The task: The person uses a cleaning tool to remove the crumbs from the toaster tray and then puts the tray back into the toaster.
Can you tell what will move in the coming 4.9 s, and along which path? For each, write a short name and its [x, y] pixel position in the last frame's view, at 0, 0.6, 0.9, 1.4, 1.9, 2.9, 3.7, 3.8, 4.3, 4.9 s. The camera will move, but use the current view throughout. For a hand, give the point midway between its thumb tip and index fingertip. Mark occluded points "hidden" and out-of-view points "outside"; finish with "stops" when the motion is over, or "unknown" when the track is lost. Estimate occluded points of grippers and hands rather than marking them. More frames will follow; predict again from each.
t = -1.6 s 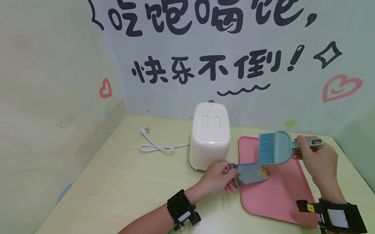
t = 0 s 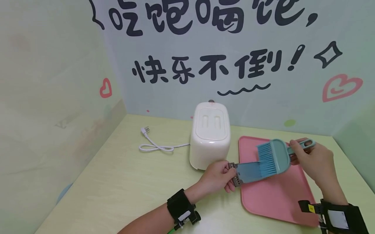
teal hand brush: [280, 155] [271, 157] [279, 156] [277, 152] [276, 152] [281, 150] [279, 148] [277, 148] [279, 147] [279, 144]
metal crumb tray with gray handle: [248, 172] [244, 173] [248, 173] [247, 173] [247, 173] [248, 170] [246, 166] stops

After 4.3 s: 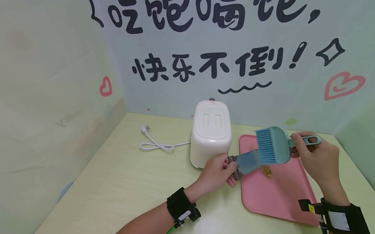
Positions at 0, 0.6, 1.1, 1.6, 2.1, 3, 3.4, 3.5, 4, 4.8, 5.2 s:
teal hand brush: [280, 145] [280, 143] [284, 142] [283, 144] [277, 147] [283, 150] [276, 164] [279, 164] [282, 170] [288, 168] [289, 168]
right hand: [286, 136] [285, 136] [289, 135] [288, 136] [283, 138] [288, 139] [281, 150] [282, 151] [285, 154] stops

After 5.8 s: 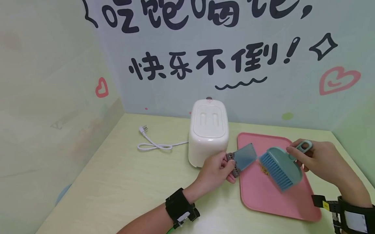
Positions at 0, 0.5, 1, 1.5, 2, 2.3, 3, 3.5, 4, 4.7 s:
teal hand brush: [286, 165] [286, 163] [287, 157] [266, 155] [279, 145] [266, 146] [270, 143] [278, 136] [282, 141] [268, 141]
metal crumb tray with gray handle: [243, 159] [243, 159] [244, 158] [235, 165] [244, 155] [237, 155] [242, 155] [248, 157] [248, 156] [239, 156]
left hand: [230, 163] [230, 164] [230, 163] [231, 160] [230, 158] [231, 155] [231, 157] [233, 161] [233, 160] [231, 158]
right hand: [283, 149] [285, 147] [286, 143] [277, 143] [281, 135] [273, 135] [275, 133] [282, 131] [284, 132] [278, 131]

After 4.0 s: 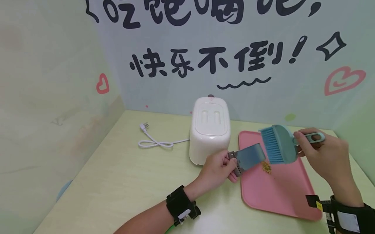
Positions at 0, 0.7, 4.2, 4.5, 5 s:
teal hand brush: [285, 144] [269, 143] [318, 163] [325, 169] [325, 169]
metal crumb tray with gray handle: [248, 159] [239, 158] [246, 150] [246, 149] [246, 144]
left hand: [232, 162] [230, 160] [230, 156] stops
right hand: [287, 135] [281, 133] [299, 160] [260, 158] [243, 148]

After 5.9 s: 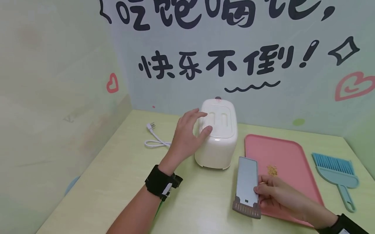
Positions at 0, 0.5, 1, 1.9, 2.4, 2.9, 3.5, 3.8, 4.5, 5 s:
metal crumb tray with gray handle: [247, 186] [226, 199] [211, 196] [212, 188] [210, 182] [210, 180] [211, 176] [211, 173] stops
left hand: [205, 122] [206, 121] [208, 122] [210, 123] [209, 123] [209, 123] [209, 123] [209, 123] [207, 121] [199, 143]
right hand: [247, 185] [230, 198] [215, 195] [214, 184] [213, 175] [213, 184] [215, 184] [216, 180] [218, 174] [226, 163]

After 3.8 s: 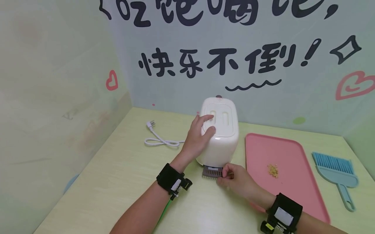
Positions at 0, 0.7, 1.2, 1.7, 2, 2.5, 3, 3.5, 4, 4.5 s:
left hand: [210, 121] [208, 120] [200, 141] [200, 148] stops
right hand: [217, 178] [219, 172] [227, 161] [225, 152] stops

